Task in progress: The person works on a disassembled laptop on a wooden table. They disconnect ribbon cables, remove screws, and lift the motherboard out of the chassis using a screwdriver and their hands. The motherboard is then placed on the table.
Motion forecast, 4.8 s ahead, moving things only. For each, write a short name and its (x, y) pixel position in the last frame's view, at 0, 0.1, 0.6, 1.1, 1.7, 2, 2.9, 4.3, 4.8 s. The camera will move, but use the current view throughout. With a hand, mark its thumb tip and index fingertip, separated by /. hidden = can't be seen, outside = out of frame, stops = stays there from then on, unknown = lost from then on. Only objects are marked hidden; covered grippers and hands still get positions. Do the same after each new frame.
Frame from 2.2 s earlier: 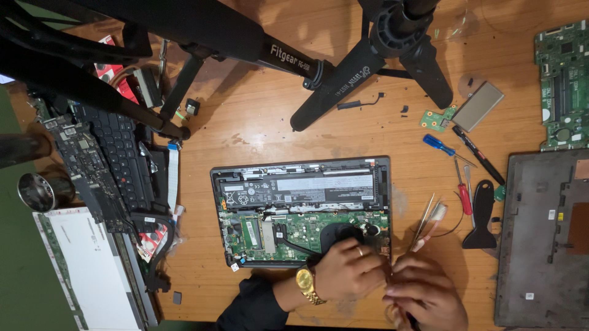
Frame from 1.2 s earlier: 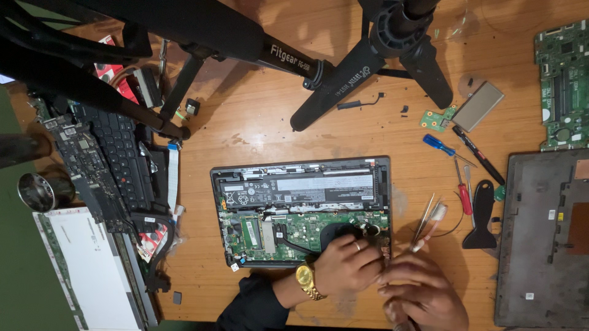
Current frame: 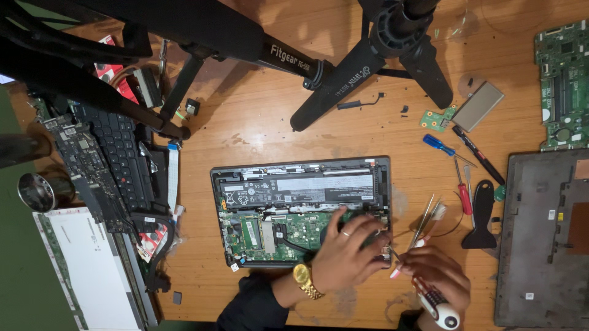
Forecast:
stars-and-stripes handled screwdriver: (428, 294) (428, 294) (438, 311) (419, 301) (413, 304) (412, 303) (386, 303) (386, 300) (382, 304)
left hand: (392, 268)/(389, 239) (398, 265)/(400, 251) (393, 264)/(393, 262) (352, 223)/(351, 221) (370, 251)/(377, 246) (368, 246)/(375, 244) (369, 250)/(369, 249) (374, 253)/(364, 249) (369, 256)/(369, 247)
right hand: (407, 283)/(409, 270) (405, 281)/(409, 270) (420, 301)/(417, 289) (396, 286)/(391, 272) (386, 286)/(386, 270) (383, 279)/(385, 267) (371, 273)/(379, 266) (366, 271)/(374, 266) (371, 279)/(375, 269)

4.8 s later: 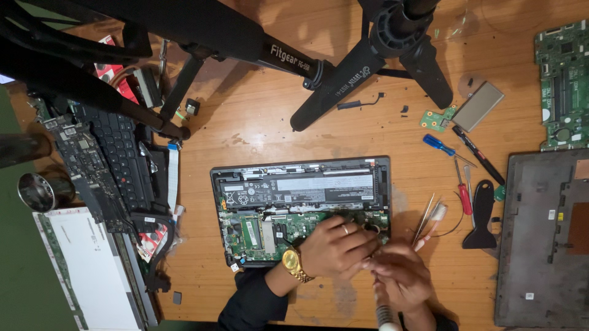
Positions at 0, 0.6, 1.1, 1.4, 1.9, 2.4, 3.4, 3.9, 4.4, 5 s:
stars-and-stripes handled screwdriver: (382, 302) (389, 305) (387, 307) (395, 308) (377, 307) (382, 303) (453, 296) (435, 294) (438, 259) (427, 263)
left hand: (369, 254)/(369, 245) (375, 250)/(368, 244) (373, 256)/(354, 249) (374, 250)/(360, 247) (371, 247)/(357, 246) (374, 256)/(370, 245) (376, 246)/(365, 207) (378, 244)/(366, 210) (390, 230)/(392, 219) (391, 228)/(390, 222)
right hand: (371, 277)/(375, 267) (368, 271)/(372, 265) (372, 284)/(372, 267) (374, 283)/(371, 268) (367, 288)/(369, 271) (369, 277)/(379, 267) (463, 292)/(426, 257) (404, 260)/(403, 243) (422, 242)/(409, 229) (414, 245)/(415, 229)

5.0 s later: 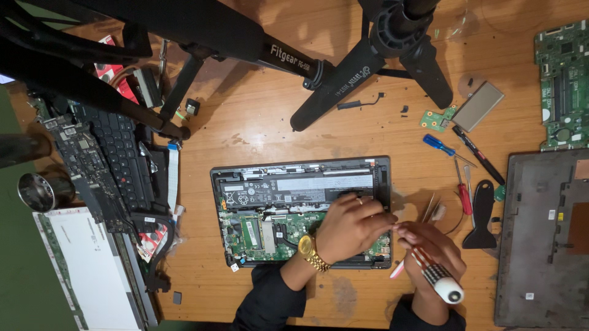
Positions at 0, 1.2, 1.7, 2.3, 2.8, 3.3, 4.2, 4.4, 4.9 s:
stars-and-stripes handled screwdriver: (427, 265) (431, 269) (463, 289) (371, 302) (328, 310) (306, 312) (293, 317) stops
left hand: (391, 230)/(390, 223) (391, 224)/(384, 220) (322, 236)/(322, 229) (271, 230)/(278, 224) (258, 231)/(267, 229) (300, 273)/(303, 269) (298, 276)/(293, 272) (301, 278)/(297, 268) (302, 278)/(294, 267)
right hand: (414, 246)/(415, 231) (413, 255)/(411, 238) (433, 272)/(421, 258) (350, 285)/(345, 272) (310, 291)/(321, 290) (306, 297)/(307, 290) (296, 299)/(298, 293) (296, 300)/(301, 291) (298, 301)/(296, 296)

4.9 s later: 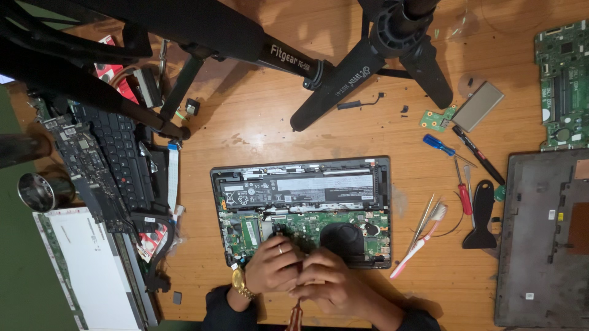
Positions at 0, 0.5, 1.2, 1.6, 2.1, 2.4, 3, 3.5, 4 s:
stars-and-stripes handled screwdriver: (295, 317) (296, 318) (293, 318) (288, 317) (294, 315) (298, 312) (293, 314) (341, 313) (263, 316)
left hand: (303, 278)/(295, 268) (301, 282)/(296, 272) (299, 282)/(296, 273) (300, 277)/(287, 273) (305, 278)/(293, 273) (301, 275)/(295, 271) (303, 277)/(296, 268) (234, 227)/(229, 226) (245, 243)/(243, 243)
right hand: (299, 301)/(297, 296) (296, 301)/(296, 291) (293, 297)/(293, 288) (296, 297)/(296, 292) (294, 299)/(301, 291) (302, 288)/(305, 284) (298, 294)/(301, 289) (321, 303)/(307, 290) (264, 290)/(265, 285)

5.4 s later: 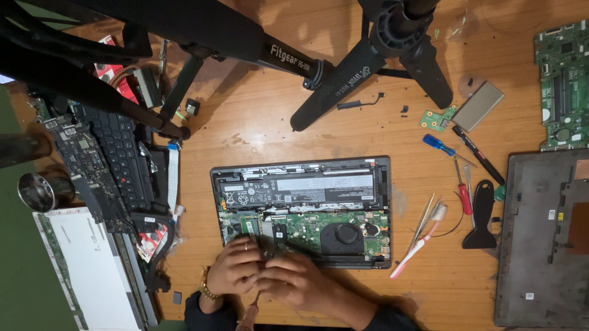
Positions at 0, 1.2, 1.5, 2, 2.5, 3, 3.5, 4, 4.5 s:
stars-and-stripes handled screwdriver: (249, 315) (316, 310) (245, 315) (213, 311) (196, 307) (193, 310) (192, 309) (200, 303) (198, 303)
left hand: (267, 276)/(260, 270) (205, 238)/(205, 237) (213, 235)/(212, 235) (222, 271)/(224, 267) (224, 285)/(224, 272) (224, 278)/(225, 276) (224, 282)/(223, 272) (205, 249)/(202, 247) (223, 266)/(227, 258)
right hand: (260, 292)/(260, 286) (289, 295)/(284, 282) (231, 296)/(245, 293) (218, 292)/(223, 286) (207, 288)/(210, 286) (207, 285)/(208, 280) (207, 287)/(205, 287) (220, 279)/(217, 276) (210, 282)/(213, 274)

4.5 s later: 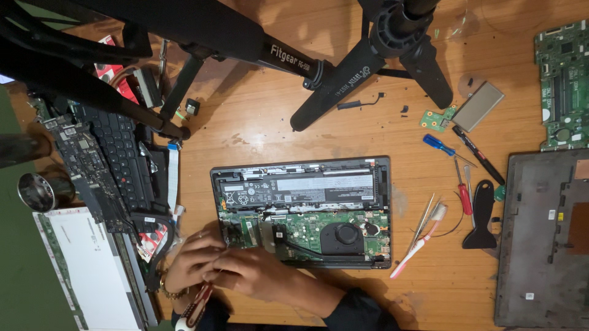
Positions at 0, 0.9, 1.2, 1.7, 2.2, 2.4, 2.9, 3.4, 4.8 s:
stars-and-stripes handled screwdriver: (198, 303) (189, 300) (186, 299) (186, 299) (178, 288) (189, 287) (191, 288) (191, 295) (189, 280)
left hand: (223, 266)/(227, 258) (220, 273)/(220, 260) (219, 268)/(215, 260) (222, 268)/(221, 255) (222, 262)/(216, 252) (218, 260)/(211, 249) (218, 256)/(217, 242) (218, 267)/(221, 252) (222, 253)/(221, 248)
right hand: (210, 282)/(213, 274) (205, 280)/(206, 277) (205, 283)/(203, 279) (208, 286)/(206, 279) (205, 274)/(207, 272) (209, 263)/(211, 265) (212, 261)/(211, 263) (209, 270)/(208, 265) (212, 255)/(214, 260)

